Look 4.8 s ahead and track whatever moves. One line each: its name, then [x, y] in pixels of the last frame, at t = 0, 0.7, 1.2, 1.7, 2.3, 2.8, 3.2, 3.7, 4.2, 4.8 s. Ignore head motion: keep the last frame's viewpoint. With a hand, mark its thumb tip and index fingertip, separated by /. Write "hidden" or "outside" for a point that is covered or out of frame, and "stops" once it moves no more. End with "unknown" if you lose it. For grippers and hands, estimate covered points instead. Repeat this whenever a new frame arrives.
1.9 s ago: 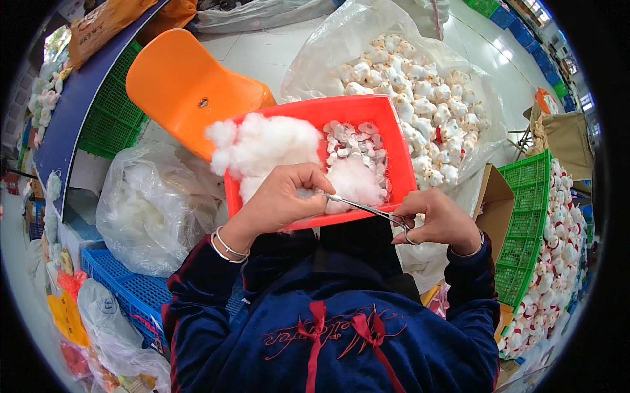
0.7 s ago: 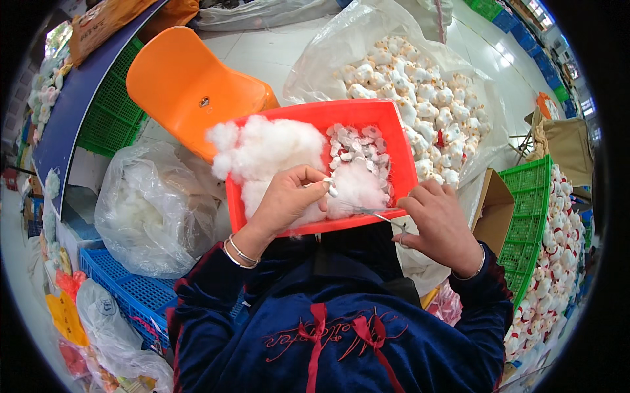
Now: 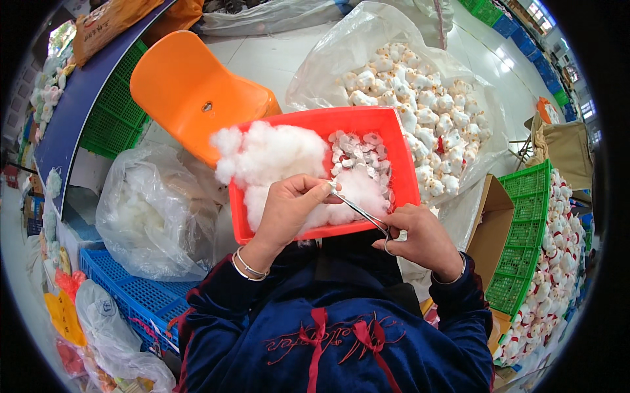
metal forceps: [362, 212] [365, 206] [358, 210] [357, 210] [357, 213] [357, 215] [359, 217] [366, 236] [367, 236] [362, 221]
small white fabric piece: [332, 186] [325, 176] [333, 180] [332, 180] [336, 183] [336, 186] [338, 192] [333, 212] [321, 217] [327, 199]
left hand: [326, 186]/[331, 188] [319, 177]/[328, 181] [323, 180]/[330, 181] [321, 179]/[329, 181] [326, 186]/[336, 187] [325, 185]/[333, 187] [323, 193]/[327, 188] [338, 218]/[345, 207] [331, 226]/[328, 224] [328, 207]/[331, 199]
right hand: [379, 245]/[390, 233] [373, 243]/[382, 229] [365, 246]/[374, 232] [362, 246]/[370, 232] [357, 253]/[363, 237] [356, 255]/[363, 235] [359, 262]/[366, 229] [372, 270]/[375, 252] [386, 272]/[387, 257] [375, 261]/[389, 247]

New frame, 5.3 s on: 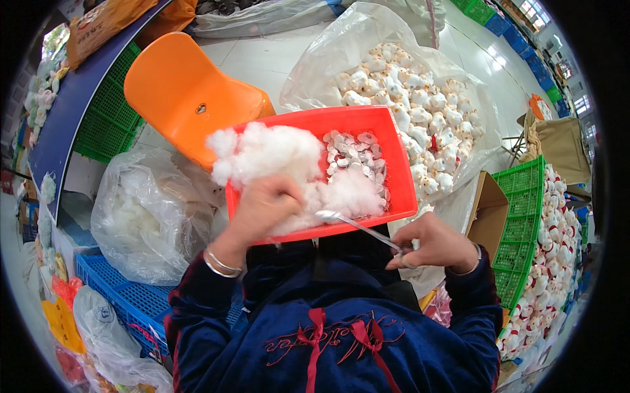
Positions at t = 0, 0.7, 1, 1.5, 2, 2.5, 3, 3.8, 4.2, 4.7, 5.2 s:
metal forceps: [372, 233] [385, 221] [380, 223] [387, 197] [356, 193] [390, 184] [353, 206] [364, 194] [338, 209] [331, 203] [389, 182]
small white fabric piece: [328, 215] [341, 194] [339, 193] [297, 164] [325, 204] [290, 187] [290, 141] [263, 139] [285, 149] [270, 142] [285, 157]
clump of white stuffing: [352, 194] [352, 194] [352, 194] [352, 194] [352, 194] [337, 174] [318, 208] [271, 170] [306, 193] [294, 193] [290, 190]
left hand: [292, 207]/[297, 200] [325, 201]/[335, 190] [335, 198]/[341, 193] [294, 166]/[302, 170] [326, 208]/[322, 205] [297, 186]/[298, 184] [296, 145]/[306, 144] [256, 143]/[270, 141] [281, 141]/[295, 138] [263, 145]/[275, 143] [277, 156]/[297, 154]
right hand: [393, 265]/[402, 252] [399, 257]/[404, 247] [393, 259]/[399, 249] [398, 236]/[405, 208] [387, 200]/[378, 179] [400, 218]/[398, 197] [368, 231]/[368, 204] [373, 233]/[372, 194] [341, 232]/[337, 210] [352, 237]/[348, 192] [390, 223]/[390, 196]

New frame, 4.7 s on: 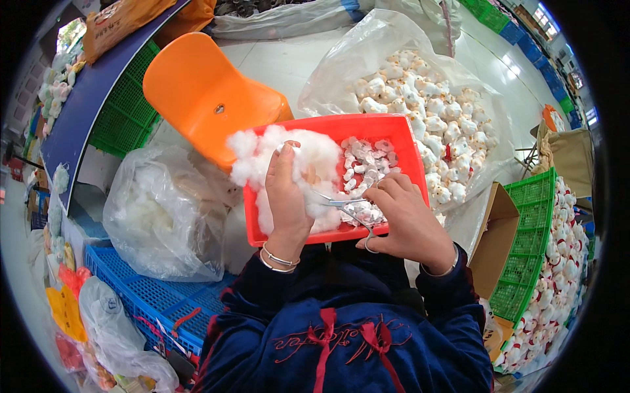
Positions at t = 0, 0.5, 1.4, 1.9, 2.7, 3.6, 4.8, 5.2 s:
metal forceps: [348, 208] [405, 191] [379, 201] [379, 208] [369, 211] [386, 204] [389, 210] [413, 191]
small white fabric piece: [290, 145] [305, 161] [338, 181] [340, 192] [333, 170] [346, 187] [346, 197] [340, 195]
clump of white stuffing: [315, 196] [311, 193] [332, 214] [325, 221] [330, 211] [329, 224] [326, 232] [327, 221]
left hand: [284, 148]/[295, 146] [297, 159]/[316, 159] [340, 185]/[343, 179] [342, 197]/[342, 191] [336, 173]/[338, 172] [345, 191]/[348, 186] [347, 200]/[350, 198] [342, 203]/[342, 194]
right hand: [365, 243]/[365, 198] [403, 231]/[405, 204] [400, 228]/[396, 208] [399, 234]/[396, 210] [390, 244]/[397, 204] [410, 231]/[406, 208] [408, 235]/[405, 213] [418, 238]/[422, 195]

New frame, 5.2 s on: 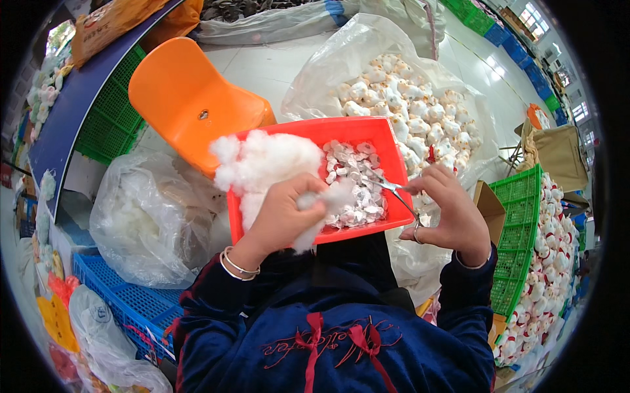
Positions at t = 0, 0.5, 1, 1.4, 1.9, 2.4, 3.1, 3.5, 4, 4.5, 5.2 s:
metal forceps: [396, 191] [368, 204] [369, 214] [368, 200] [371, 204] [362, 203] [370, 202] [368, 199] [364, 208] [357, 209] [339, 217]
small white fabric piece: [323, 197] [324, 194] [326, 205] [321, 190] [314, 189] [329, 191] [326, 189] [313, 190] [329, 197] [322, 198] [321, 177]
clump of white stuffing: [310, 222] [310, 227] [305, 236] [307, 234] [304, 229] [306, 234] [304, 236] [300, 232] [301, 237] [299, 239] [313, 222]
left hand: [325, 205]/[325, 196] [323, 200]/[327, 190] [325, 205]/[327, 204] [324, 193]/[326, 194] [320, 196]/[322, 193] [325, 197]/[326, 193] [323, 194]/[327, 190] [316, 197]/[319, 193] [323, 199]/[325, 193] [319, 197]/[324, 194] [318, 184]/[318, 174]
right hand: [403, 236]/[404, 195] [394, 235]/[393, 209] [392, 233]/[388, 207] [396, 225]/[393, 195] [396, 232]/[394, 200] [391, 229]/[386, 206] [394, 227]/[388, 202] [390, 232]/[387, 192] [391, 232]/[384, 210] [382, 242]/[376, 193] [341, 256]/[347, 251]

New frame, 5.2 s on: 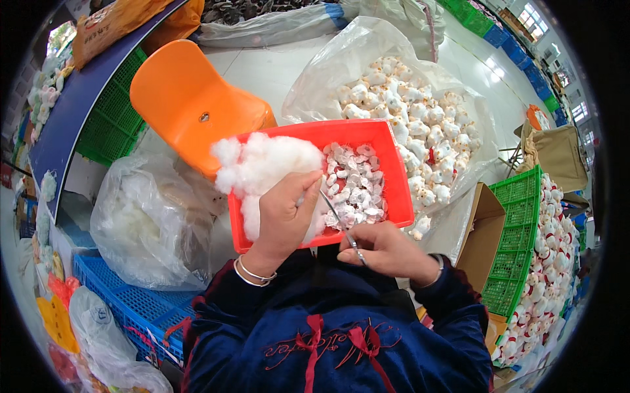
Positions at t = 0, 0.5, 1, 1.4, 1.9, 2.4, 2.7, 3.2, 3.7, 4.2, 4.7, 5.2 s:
metal forceps: [339, 219] [341, 198] [356, 196] [342, 193] [343, 195] [352, 205] [353, 204] [354, 207] [386, 193] [374, 190] [373, 197] [374, 204]
small white fabric piece: [321, 180] [320, 169] [309, 169] [309, 170] [313, 173] [320, 197] [320, 195] [328, 200] [354, 179] hidden hidden hidden
small white fabric piece: hidden hidden hidden hidden hidden hidden hidden hidden hidden [350, 185] [331, 187] [336, 196]
clump of white stuffing: [313, 224] [312, 226] [308, 221] [312, 221] [306, 230] [296, 234] [298, 236] [307, 239] [302, 225] [299, 238] [310, 257] [321, 245]
left hand: [317, 187]/[318, 176] [321, 181]/[321, 173] [313, 182]/[319, 184] [313, 182]/[311, 182] [316, 190]/[318, 186] [312, 197]/[318, 191] [312, 193]/[319, 189] [324, 196]/[330, 193] [312, 191]/[315, 179] [306, 199]/[316, 194] [337, 217]/[347, 209] [330, 202]/[338, 190]
right hand: [341, 257]/[347, 253] [344, 231]/[353, 215] [366, 229]/[374, 199] [358, 227]/[364, 200] [354, 229]/[358, 209] [383, 226]/[378, 199] [381, 227]/[376, 191] [383, 231]/[378, 208] [414, 218]/[416, 204] [397, 194]/[391, 186] [400, 219]/[396, 196] [398, 228]/[394, 205]

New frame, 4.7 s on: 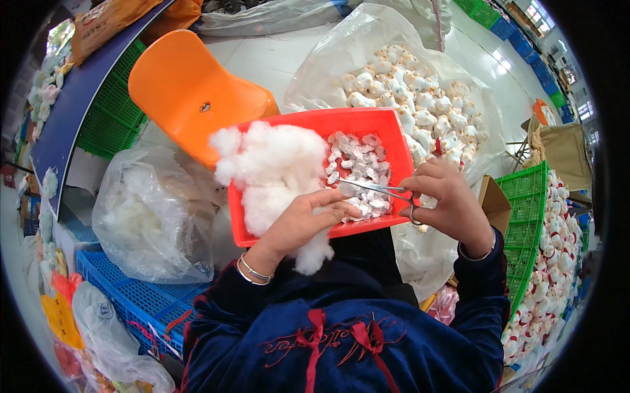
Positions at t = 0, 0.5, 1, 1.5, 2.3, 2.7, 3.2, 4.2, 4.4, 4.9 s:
metal forceps: [379, 190] [379, 196] [376, 199] [369, 201] [366, 207] [362, 209] [371, 219] [376, 223] [377, 226] [389, 208]
small white fabric piece: [335, 178] [340, 187] [336, 191] [334, 192] [334, 196] [331, 193] [336, 206] [334, 211] [338, 217] [337, 191]
clump of white stuffing: [312, 251] [324, 239] [318, 235] [317, 239] [318, 237] [311, 216] [305, 244] [296, 251] [301, 249] [305, 237]
left hand: [341, 209]/[351, 201] [334, 195]/[342, 182] [327, 194]/[333, 185] [330, 196]/[335, 190] [324, 195]/[325, 186] [325, 199]/[323, 181] [332, 207]/[335, 205] [335, 216]/[337, 209] [327, 214]/[328, 214] [333, 193]/[330, 207]
right hand: [406, 213]/[403, 189] [404, 222]/[400, 199] [407, 222]/[401, 200] [392, 232]/[391, 187] [382, 249]/[384, 215] [377, 253]/[378, 223] [389, 255]/[383, 232] [399, 254]/[400, 234] [400, 255]/[403, 235] [415, 234]/[416, 211]

